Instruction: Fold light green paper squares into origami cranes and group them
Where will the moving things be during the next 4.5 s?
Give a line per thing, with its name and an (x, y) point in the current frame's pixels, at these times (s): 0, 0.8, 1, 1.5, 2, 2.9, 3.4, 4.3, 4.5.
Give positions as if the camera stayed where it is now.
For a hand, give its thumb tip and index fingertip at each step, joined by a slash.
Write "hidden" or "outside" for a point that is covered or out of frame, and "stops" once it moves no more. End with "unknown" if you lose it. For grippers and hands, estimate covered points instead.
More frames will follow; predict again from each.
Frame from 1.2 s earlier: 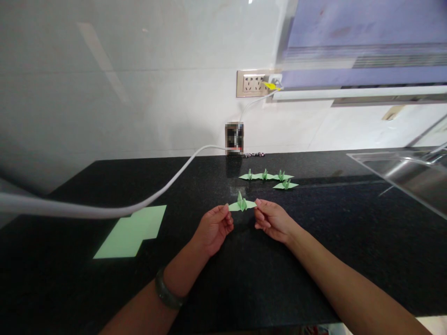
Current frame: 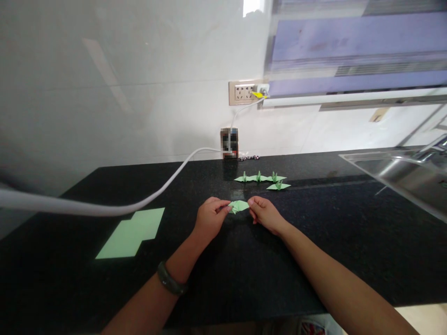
light green origami crane: (238, 206) (255, 194) (260, 190) (266, 185) (269, 184) (266, 186) stops
light green paper square: (146, 224) (146, 224) (146, 224) (146, 224) (146, 224) (146, 224) (146, 224) (152, 217) (153, 215)
left hand: (231, 208)/(233, 202) (251, 189)/(247, 194) (255, 185)/(252, 187) (265, 179)/(261, 177) (270, 180)/(263, 178) (219, 199)/(210, 209) unknown
right hand: (249, 202)/(250, 211) (301, 178)/(296, 175) (307, 177)/(304, 174) (315, 176)/(310, 173) (309, 176)/(306, 173) (287, 184)/(285, 186) (276, 194)/(277, 197) (274, 194)/(276, 197) (272, 197)/(273, 202)

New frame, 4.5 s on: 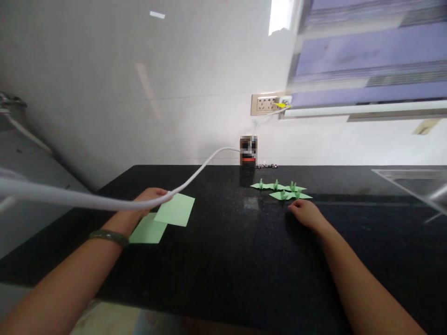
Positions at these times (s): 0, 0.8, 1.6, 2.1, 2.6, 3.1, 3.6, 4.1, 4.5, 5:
light green paper square: (175, 209) (248, 205) (249, 216) (250, 212) (249, 214) stops
left hand: (181, 195)/(177, 197) (238, 199)/(249, 203) (246, 212)/(251, 206) (249, 214)/(251, 210) (247, 214)/(247, 215) stops
right hand: (289, 207)/(290, 212) (262, 217)/(254, 208) (255, 219)/(256, 222) (256, 213)/(260, 206) (259, 212)/(261, 218) stops

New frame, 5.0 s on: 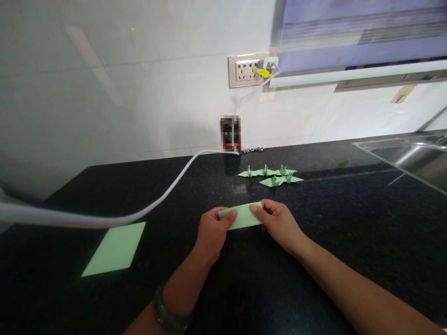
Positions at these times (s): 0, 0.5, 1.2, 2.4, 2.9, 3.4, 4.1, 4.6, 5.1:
light green paper square: (242, 216) (242, 216) (242, 216) (245, 225) (253, 237) (248, 220) (242, 214) (243, 218) (247, 224)
left hand: (237, 212)/(236, 214) (236, 211)/(236, 214) (236, 211)/(236, 215) (242, 216)/(241, 220) (249, 229)/(249, 236) (243, 219)/(243, 224) (236, 213)/(237, 217) (240, 217)/(232, 198) (243, 222)/(246, 224)
right hand: (252, 207)/(254, 216) (253, 206)/(255, 216) (253, 206)/(255, 217) (253, 211)/(254, 221) (250, 217)/(251, 219) (245, 221)/(242, 221) (253, 209)/(252, 215) (255, 213)/(253, 217) (253, 222)/(249, 223)

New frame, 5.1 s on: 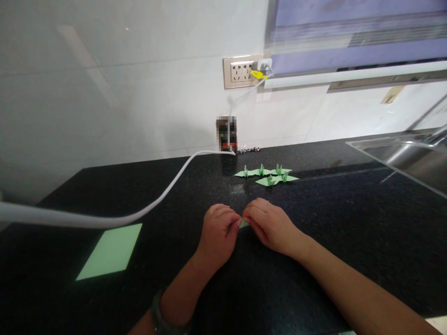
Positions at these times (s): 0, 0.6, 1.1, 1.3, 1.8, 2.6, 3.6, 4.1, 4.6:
light green paper square: (243, 222) (240, 220) (240, 216) stops
left hand: (239, 221)/(242, 222) (240, 220)/(241, 215) (229, 212)/(230, 216) (226, 210)/(227, 213) (227, 211)/(228, 215) stops
right hand: (249, 220)/(245, 221) (251, 217)/(247, 218) (256, 208)/(254, 210) (266, 196)/(268, 200) (270, 191)/(271, 185) (266, 192)/(265, 179) (267, 190)/(263, 181) (274, 184)/(277, 180) (267, 174)/(273, 179)

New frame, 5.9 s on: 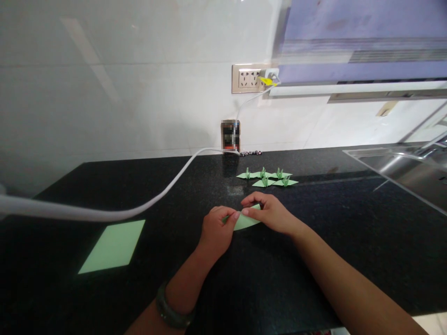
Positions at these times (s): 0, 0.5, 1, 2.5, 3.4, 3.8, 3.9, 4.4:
light green paper square: (246, 220) (243, 216) (254, 194) (241, 212) (248, 218) (247, 219) stops
left hand: (236, 213)/(238, 218) (235, 210)/(235, 215) (227, 202)/(231, 211) (240, 213)/(246, 214) (245, 215)/(250, 214) (244, 215)/(251, 214) (243, 215)/(250, 214) (241, 214)/(243, 215)
right hand: (245, 210)/(244, 207) (263, 196)/(261, 198) (265, 195)/(264, 196) (241, 235)/(236, 236) (249, 212)/(249, 214) (249, 213)/(248, 215) stops

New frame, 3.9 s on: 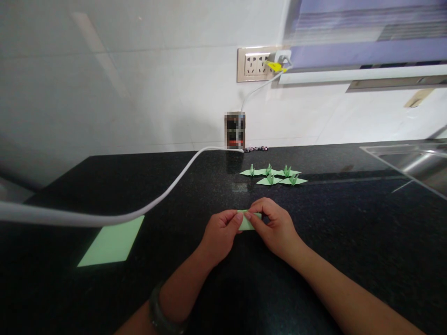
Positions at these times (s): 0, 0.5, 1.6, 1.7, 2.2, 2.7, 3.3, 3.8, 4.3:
left hand: (245, 216)/(252, 215) (242, 215)/(244, 216) (236, 211)/(237, 210) (236, 211)/(237, 210) (239, 212)/(238, 208) (239, 213)/(239, 209) (244, 222)/(245, 225) (247, 222)/(244, 228) (241, 216)/(240, 221)
right hand: (251, 215)/(249, 216) (249, 216)/(249, 219) (249, 212)/(250, 215) (249, 212)/(250, 215) (249, 212)/(250, 214) (249, 210)/(251, 215) (251, 217)/(252, 223) (245, 220)/(247, 222) (251, 215)/(257, 223)

